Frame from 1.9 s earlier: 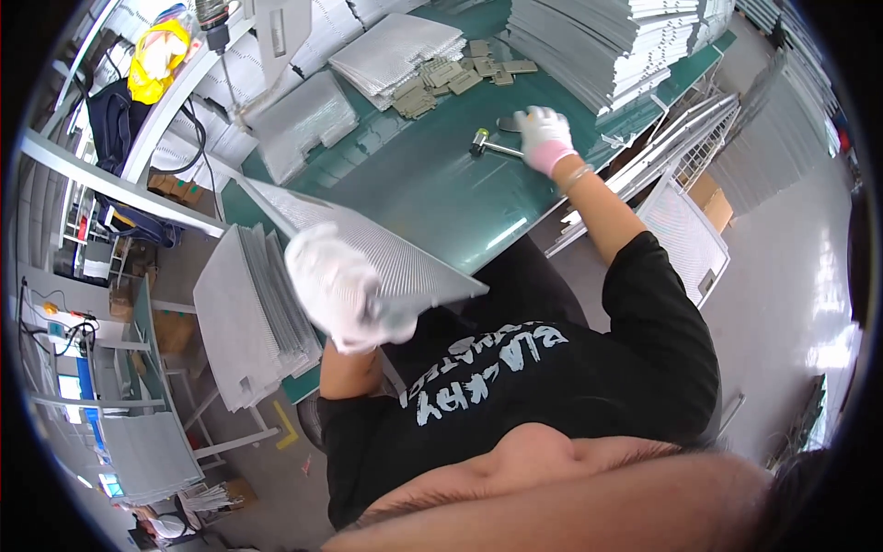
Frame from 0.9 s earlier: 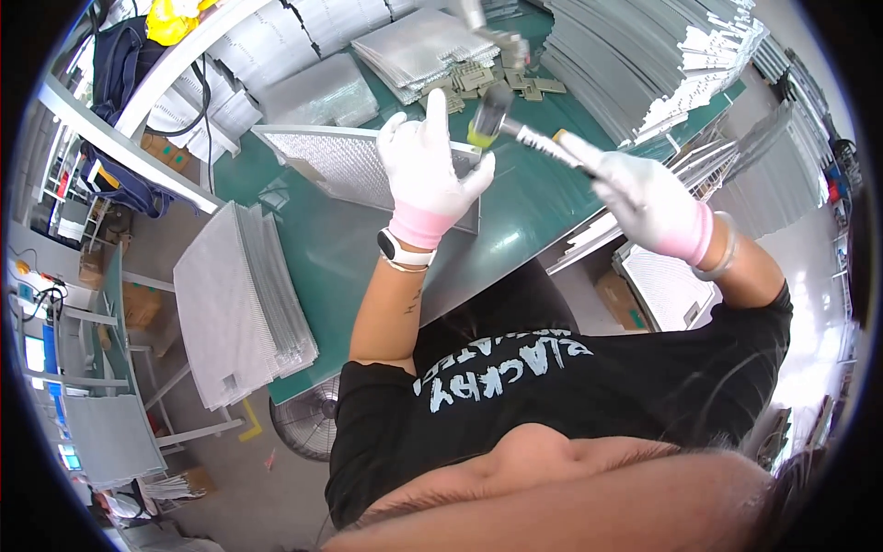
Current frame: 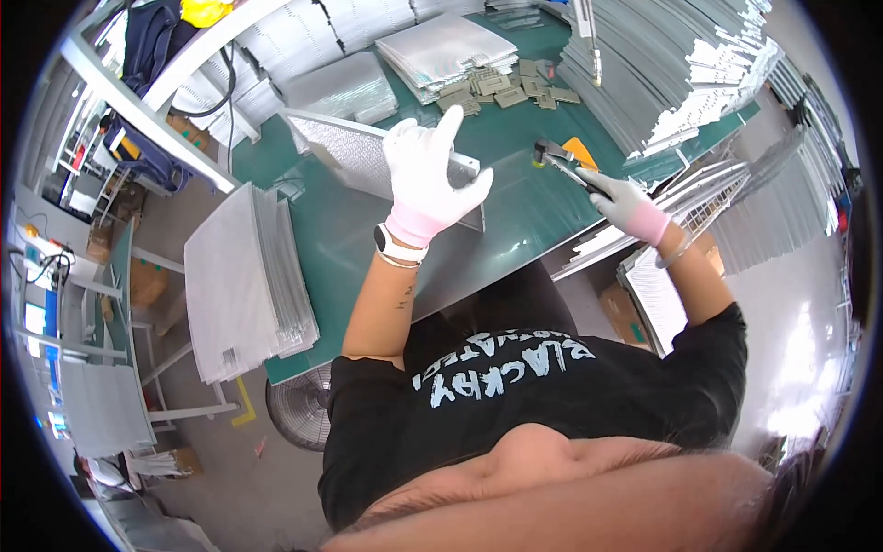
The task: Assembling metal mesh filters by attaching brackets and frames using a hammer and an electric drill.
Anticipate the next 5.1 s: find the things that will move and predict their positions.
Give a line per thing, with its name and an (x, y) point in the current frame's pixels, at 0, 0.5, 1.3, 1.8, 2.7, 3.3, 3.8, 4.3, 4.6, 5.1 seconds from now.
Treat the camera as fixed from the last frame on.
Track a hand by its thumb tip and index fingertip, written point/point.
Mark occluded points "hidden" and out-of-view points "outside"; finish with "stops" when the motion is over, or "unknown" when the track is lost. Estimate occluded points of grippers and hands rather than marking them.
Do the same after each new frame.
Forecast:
framed metal mesh filter: (375, 163) (481, 255) (685, 315) (672, 309) (677, 283) (664, 259) stops
notched fine mesh sheet: (226, 286) (226, 286) (226, 286) (222, 283) (171, 236) (413, 216) (420, 206) (411, 221) stops
notched coarse mesh sheet: (339, 91) (339, 91) (339, 91) (339, 91) (339, 91) (339, 91) (351, 95) (330, 107) (407, 224) (406, 221)
left hand: (477, 173)/(448, 110) (285, 228)/(359, 249) (331, 253)/(319, 235) (242, 318)/(213, 318) (239, 347)/(211, 314) (333, 133)/(300, 127) (313, 114)/(287, 100) (275, 156)/(269, 145) (367, 270)/(330, 252) (395, 286)/(350, 268)
right hand: (593, 197)/(578, 169) (586, 229)/(580, 211) (708, 367)/(699, 375) (696, 350)/(687, 359) (685, 296)/(700, 289) (466, 228)/(449, 204) (469, 227)/(453, 201) (466, 218)/(445, 197) (488, 202)/(480, 167) (487, 240)/(479, 198)

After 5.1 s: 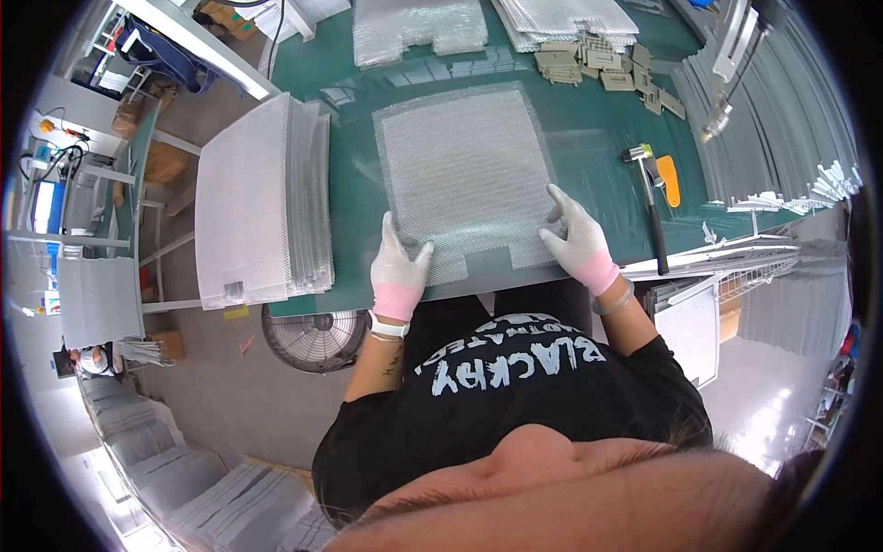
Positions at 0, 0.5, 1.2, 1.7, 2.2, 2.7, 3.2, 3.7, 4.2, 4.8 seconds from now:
notched shiny mesh sheet: (568, 17) (568, 17) outside outside (456, 137) (469, 163) (474, 158) (492, 192) (531, 232) (531, 232)
left hand: (431, 245)/(386, 211) (431, 242)/(388, 206) (423, 228)/(386, 188) (455, 231)/(445, 190) (411, 204)/(379, 172) (443, 218)/(410, 181) (434, 214)/(413, 181) (453, 240)/(429, 188) (658, 439)/(745, 295) (559, 494)/(645, 407)
right hand: (546, 230)/(554, 182) (544, 232)/(547, 194) (537, 3)/outside (585, 34)/(633, 19) (561, 192)/(590, 129) (539, 208)/(556, 164) (549, 190)/(548, 170) (607, 80)/(618, 75) (604, 165)/(605, 151) (534, 319)/(529, 294)

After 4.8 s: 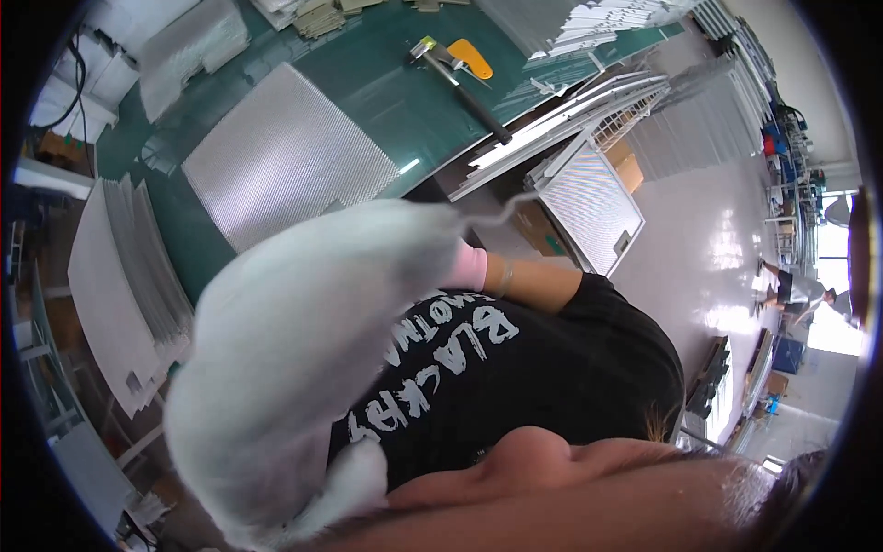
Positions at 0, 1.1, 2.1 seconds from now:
left hand: (406, 442)/(295, 191) (336, 283)/(350, 274) (350, 289)/(366, 271)
right hand: (399, 260)/(378, 238) (371, 255)/(357, 265) (374, 244)/(373, 245)

